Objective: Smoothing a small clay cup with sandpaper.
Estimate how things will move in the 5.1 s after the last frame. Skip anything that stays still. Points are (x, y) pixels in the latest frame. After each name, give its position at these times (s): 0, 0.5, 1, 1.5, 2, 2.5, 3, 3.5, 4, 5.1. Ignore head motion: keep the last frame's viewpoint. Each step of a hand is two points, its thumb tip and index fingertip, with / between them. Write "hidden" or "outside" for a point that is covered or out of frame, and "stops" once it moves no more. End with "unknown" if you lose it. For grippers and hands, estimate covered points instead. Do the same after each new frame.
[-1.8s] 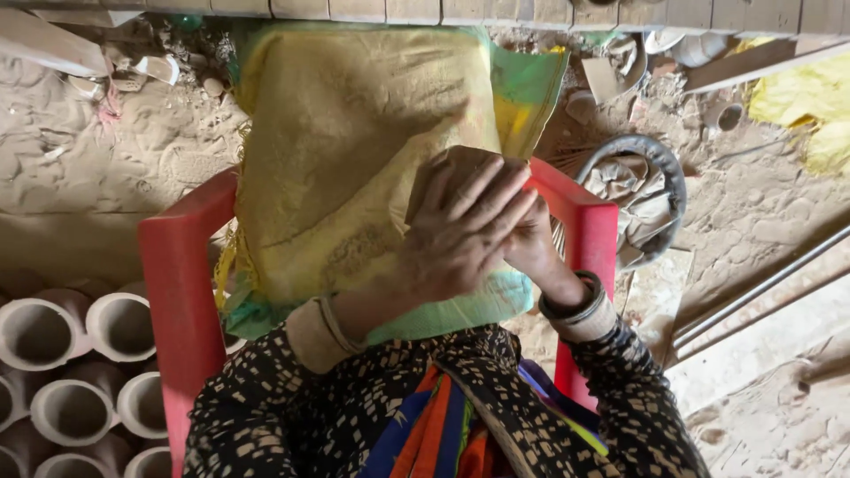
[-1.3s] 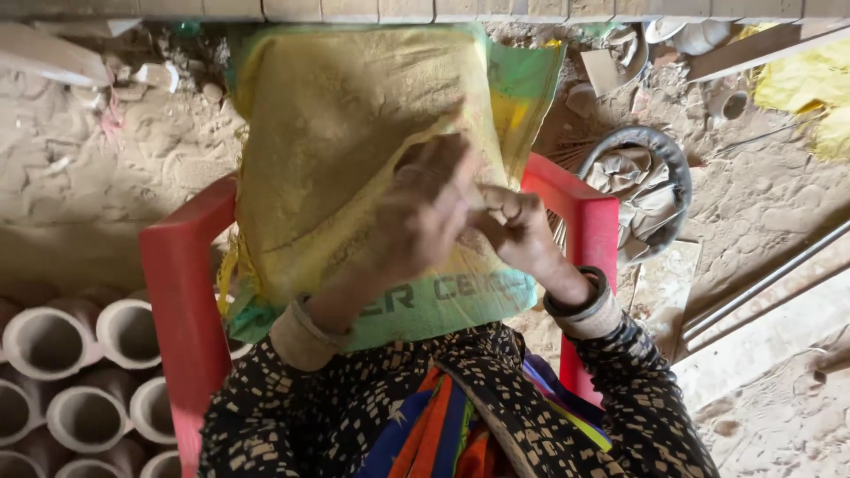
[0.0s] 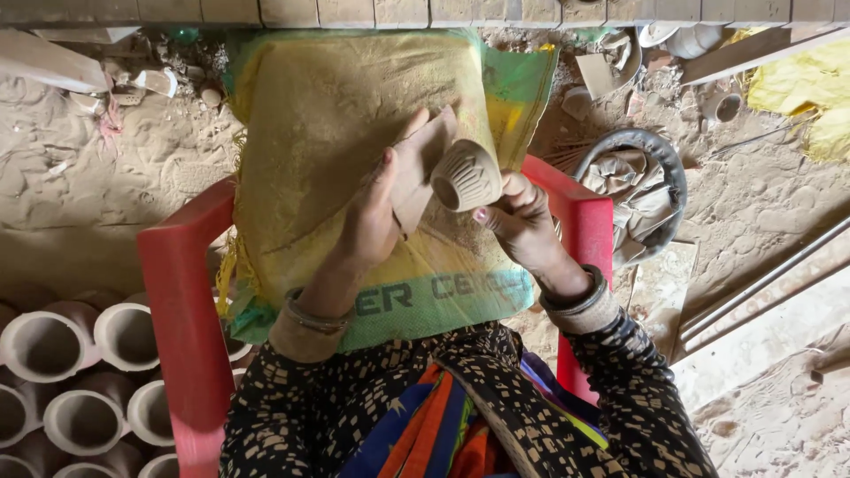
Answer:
small clay cup: (466, 177) (478, 168) (500, 164) (484, 166) (479, 177) (496, 158) (472, 163) (482, 157) (495, 167) (471, 185)
pinkish-brown sandpaper piece: (420, 170) (410, 173) (452, 146) (429, 153) (417, 147) (443, 161) (423, 158) (413, 191) (430, 168) (431, 185)
left hand: (392, 152)/(436, 110) (447, 201)/(447, 133) (492, 176)/(474, 112) (431, 148)/(451, 87) (469, 161)/(455, 93) (486, 180)/(463, 111) (415, 147)/(440, 92) (481, 238)/(466, 169) (482, 205)/(492, 169) (464, 221)/(463, 165)
right hand: (477, 216)/(476, 192) (492, 193)/(479, 161) (484, 198)/(485, 190) (506, 191)/(494, 155) (474, 207)/(478, 191) (492, 195)/(496, 190) (484, 203)/(479, 168) (498, 188)/(484, 157) (495, 191)/(483, 167) (474, 211)/(468, 186)

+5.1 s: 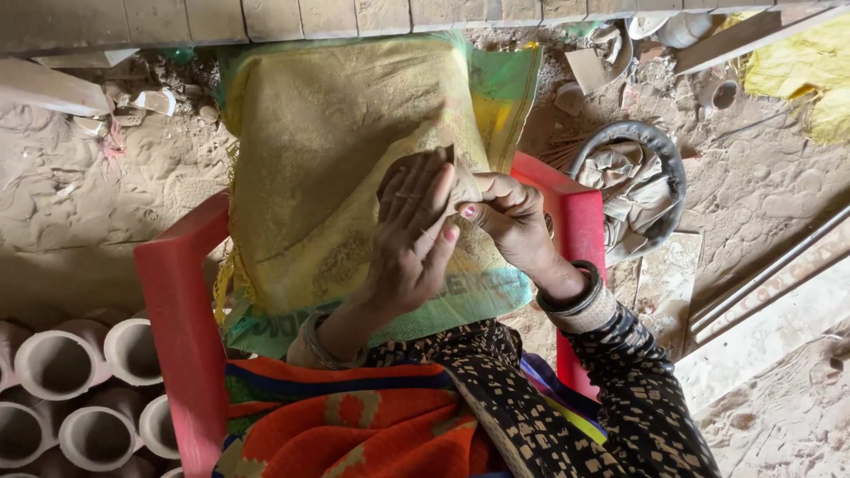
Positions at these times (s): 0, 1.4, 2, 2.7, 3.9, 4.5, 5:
small clay cup: (462, 187) (459, 198) (453, 205) (437, 212) (453, 201) (469, 200) (443, 202)
pinkish-brown sandpaper piece: (418, 189) (415, 176) (404, 172) (405, 224) (400, 158) (420, 183) (434, 184)
left hand: (452, 222)/(448, 167) (450, 200)/(451, 162) (445, 199)/(442, 158) (416, 182)/(435, 168) (396, 170)/(409, 151) (450, 216)/(453, 174) (462, 223)/(472, 177)
right hand: (466, 213)/(459, 189) (462, 218)/(451, 198) (457, 221)/(445, 204) (450, 240)/(440, 206) (463, 226)/(455, 202) (457, 221)/(447, 211) (459, 226)/(449, 214)

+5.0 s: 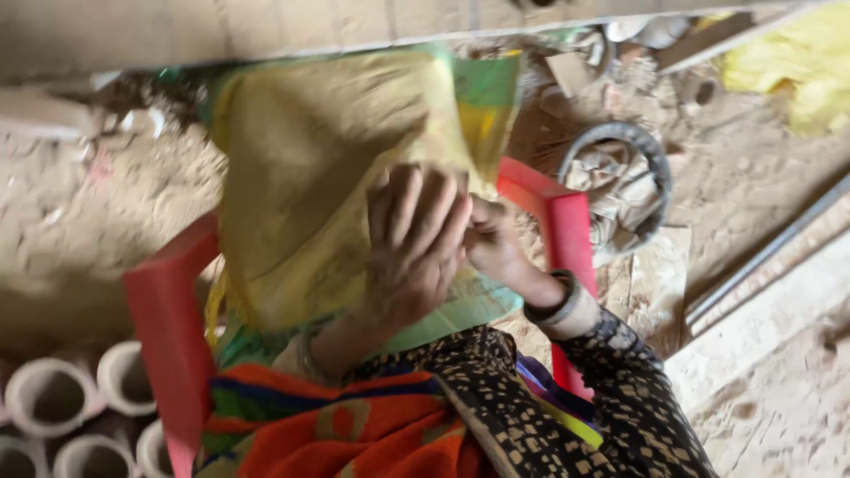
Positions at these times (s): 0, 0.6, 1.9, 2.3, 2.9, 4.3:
small clay cup: (429, 211) (396, 218) hidden outside (616, 18) (361, 148)
pinkish-brown sandpaper piece: (414, 197) (408, 177) hidden outside outside (376, 91)
left hand: (446, 232)/(451, 186) (367, 181)/(397, 158) unknown
right hand: (448, 233)/(436, 222) (405, 254)/(390, 236) (309, 289)/(308, 258) (317, 312)/(316, 299) (510, 181)/(509, 181) (345, 181)/(378, 85)

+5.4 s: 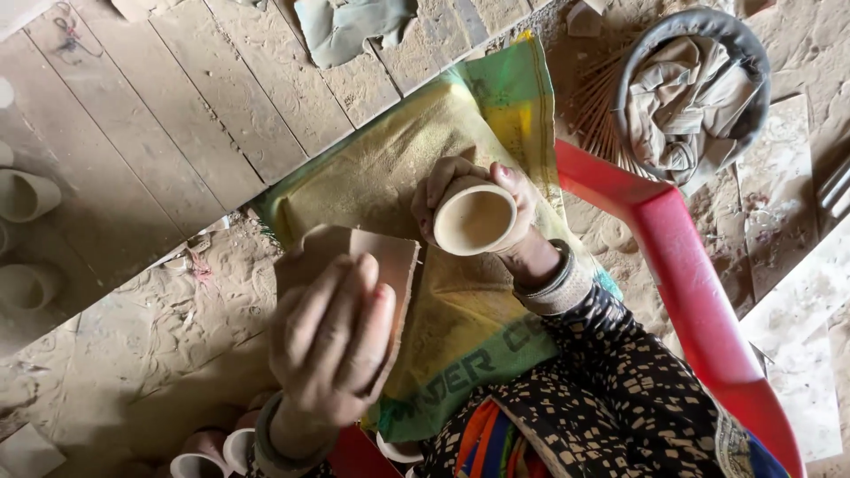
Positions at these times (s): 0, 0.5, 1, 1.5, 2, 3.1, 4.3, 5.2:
small clay cup: (474, 218) (456, 218) (450, 229) (448, 233) (449, 229) (437, 231) (440, 224) (419, 162)
pinkish-brown sandpaper piece: (356, 285) (399, 251) (434, 272) (430, 264) (435, 266) (394, 266) (426, 264) (264, 282)
left hand: (388, 308)/(378, 291) (462, 272)/(466, 227) (450, 280)/(469, 239) (444, 278)/(463, 251) (440, 285)/(474, 259) (448, 281)/(447, 237) (425, 278)/(443, 259) (242, 291)/(236, 241)
right hand: (501, 164)/(436, 204) (480, 179)/(424, 193) (458, 215)/(427, 200) (452, 224)/(429, 200) (459, 206)/(430, 204) (435, 194)/(406, 219) (433, 196)/(417, 208) (407, 217)/(389, 168)

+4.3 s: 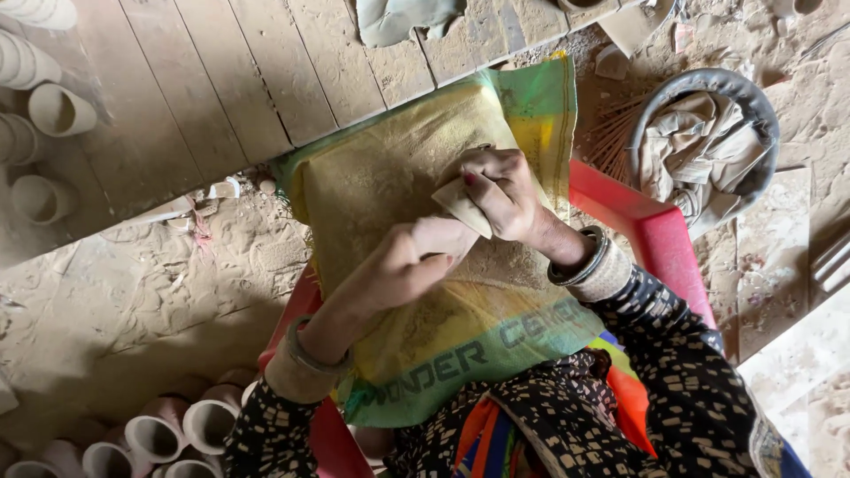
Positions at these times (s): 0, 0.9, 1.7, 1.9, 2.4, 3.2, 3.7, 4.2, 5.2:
small clay cup: (467, 203) (469, 130) (463, 143) (418, 216) (484, 207) (462, 213) (450, 203) (458, 243) (452, 248)
pinkish-brown sandpaper piece: (445, 242) (287, 228) (314, 212) (361, 221) (339, 244) (433, 255) (437, 265) (436, 282) (439, 286)
left hand: (441, 256)/(461, 240) (266, 231)/(268, 183) (283, 208)/(295, 166) (320, 217)/(340, 178) (316, 252)/(313, 203) (463, 234)/(466, 201) (475, 260)/(453, 201) (479, 283)/(464, 229) (451, 268)/(442, 228)
right hand: (467, 174)/(447, 185) (447, 181)/(441, 130) (425, 217)/(416, 195) (413, 244)/(403, 213) (500, 147)/(443, 194) (472, 203)/(445, 180) (454, 185)/(427, 183) (457, 225)/(431, 209) (452, 222)/(433, 215)

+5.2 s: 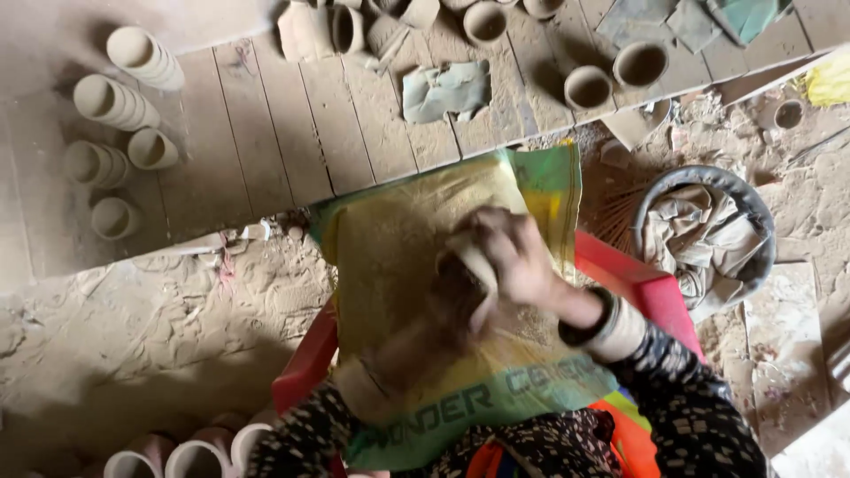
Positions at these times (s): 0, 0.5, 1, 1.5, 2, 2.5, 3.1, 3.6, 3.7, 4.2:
small clay cup: (475, 262) (479, 260) (478, 265) (482, 240) (489, 249) (494, 261) (482, 240) (486, 189) (570, 135) (436, 223)
pinkish-brown sandpaper piece: (465, 289) (464, 292) (463, 295) (473, 278) (476, 280) (481, 287) (453, 264) (414, 216) (360, 198) (439, 192)
left hand: (478, 273)/(473, 237) (476, 282)/(477, 245) (478, 285)/(474, 256) (488, 287)/(487, 273) (483, 263)/(486, 252) (477, 292)/(485, 275) (466, 249)/(469, 239) (385, 218)/(406, 191) (359, 209)/(370, 210) (389, 205)/(420, 175)
right hand: (480, 235)/(460, 231) (479, 248)/(461, 230) (463, 255)/(457, 242) (496, 225)/(463, 221) (490, 227)/(471, 214) (498, 243)/(475, 220) (485, 218)/(468, 223) (481, 220)/(470, 194) (516, 184)/(513, 156) (451, 256)/(431, 247)

